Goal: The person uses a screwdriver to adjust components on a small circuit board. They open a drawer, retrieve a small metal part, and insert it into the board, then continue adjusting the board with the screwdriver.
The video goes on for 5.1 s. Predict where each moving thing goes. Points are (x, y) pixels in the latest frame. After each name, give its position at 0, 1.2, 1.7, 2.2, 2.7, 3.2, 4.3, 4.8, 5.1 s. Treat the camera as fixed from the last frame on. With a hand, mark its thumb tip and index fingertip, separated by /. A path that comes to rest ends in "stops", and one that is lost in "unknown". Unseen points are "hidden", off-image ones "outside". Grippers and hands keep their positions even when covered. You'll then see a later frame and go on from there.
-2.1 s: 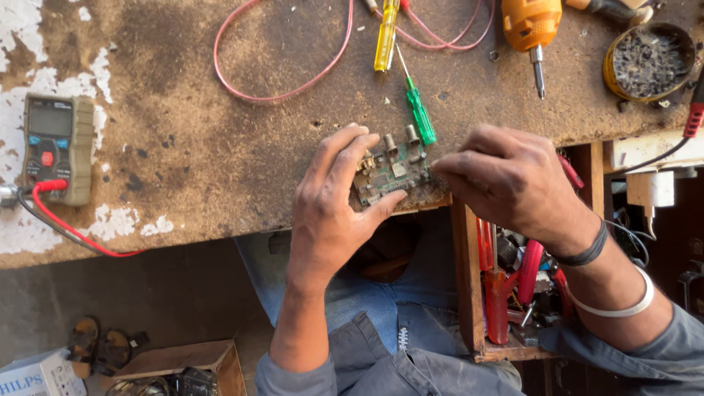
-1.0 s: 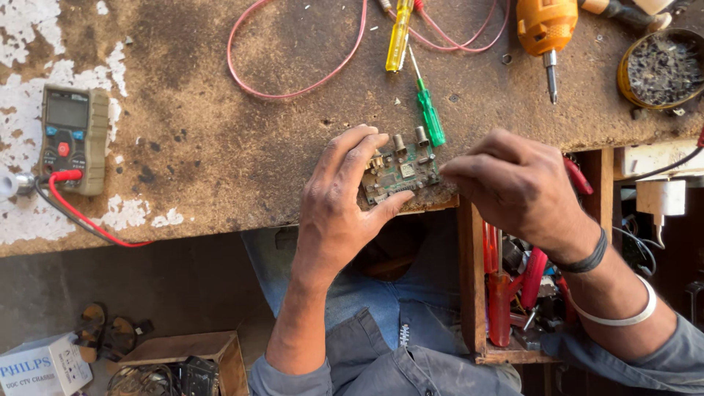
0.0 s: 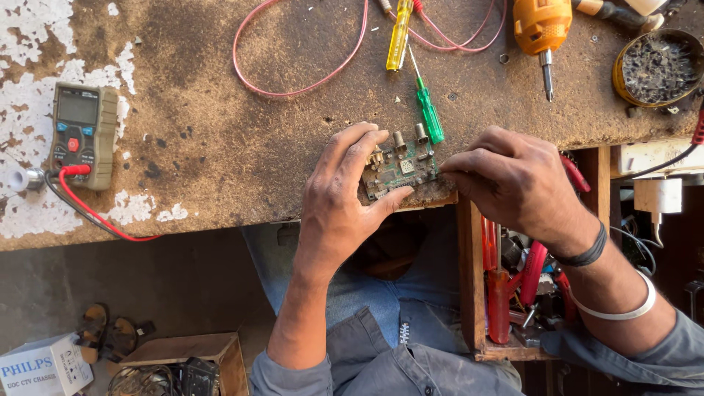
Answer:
small green circuit board: (401, 167) (400, 167) (400, 168) (398, 156) (392, 146) (405, 136) (408, 144) stops
thin metal tool: (441, 173) (438, 176) (440, 176) (444, 159) (454, 149) (451, 155) (426, 185) (430, 177) (430, 178)
left hand: (407, 194)/(382, 131) (407, 192)/(381, 130) (407, 193)/(380, 131) (412, 202)/(387, 126) (417, 201)/(383, 132) (399, 186)/(386, 152) (404, 192)/(389, 165) stops
right hand: (448, 181)/(448, 170) (448, 181)/(447, 169) (448, 182)/(448, 171) (442, 166)/(446, 155) (449, 156)/(454, 142) (449, 160)/(454, 149) (433, 192)/(430, 180) (429, 183)/(428, 171) (429, 185)/(427, 173)

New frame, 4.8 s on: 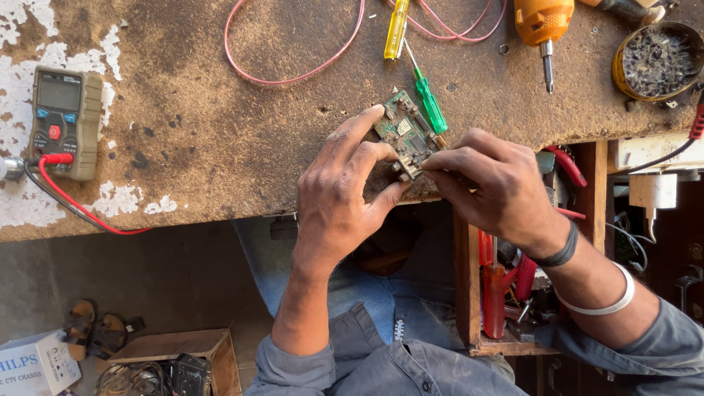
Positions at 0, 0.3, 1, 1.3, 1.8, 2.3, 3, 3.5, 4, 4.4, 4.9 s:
small green circuit board: (408, 134) (409, 134) (408, 132) (408, 133) (406, 133) (406, 134) (408, 132) (403, 144) (393, 144) stops
thin metal tool: (431, 171) (431, 171) (432, 165) (425, 178) (424, 173) (436, 164) (443, 162) (441, 164) (440, 161) stops
left hand: (406, 183)/(390, 156) (405, 184)/(390, 156) (407, 183)/(390, 155) (408, 182)/(391, 153) (406, 183)/(389, 154) (406, 183)/(389, 153) (407, 181)/(391, 151) (418, 189)/(390, 137) (416, 183)/(398, 131) (423, 194)/(399, 137) (421, 188)/(400, 137)
right hand: (430, 176)/(429, 164) (430, 178)/(429, 166) (434, 177)/(436, 167) (429, 183)/(431, 167) (425, 173)/(428, 165) (432, 178)/(434, 161) (438, 174)/(441, 162) (440, 174)/(442, 161) (446, 172)/(439, 155) stops

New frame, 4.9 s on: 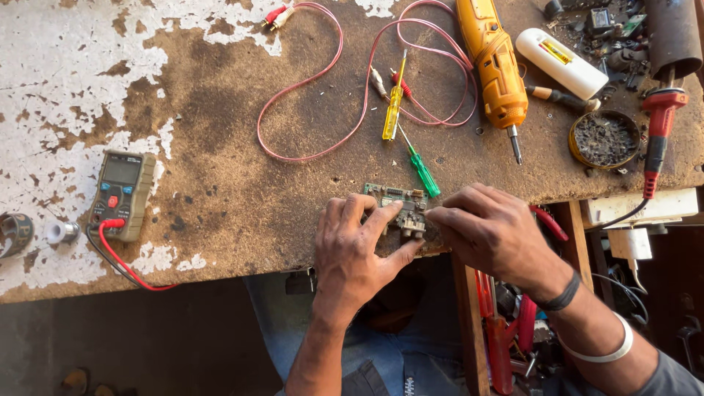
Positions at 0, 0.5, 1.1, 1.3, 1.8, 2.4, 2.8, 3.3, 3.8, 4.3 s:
right hand: (440, 228)/(431, 214) (437, 227)/(429, 214) (441, 239)/(435, 219) (439, 239)/(433, 219) (437, 231)/(436, 215) (443, 228)/(440, 212) (444, 227)/(434, 211) (429, 222)/(431, 215) (427, 219)/(432, 217) (423, 228)/(428, 218)

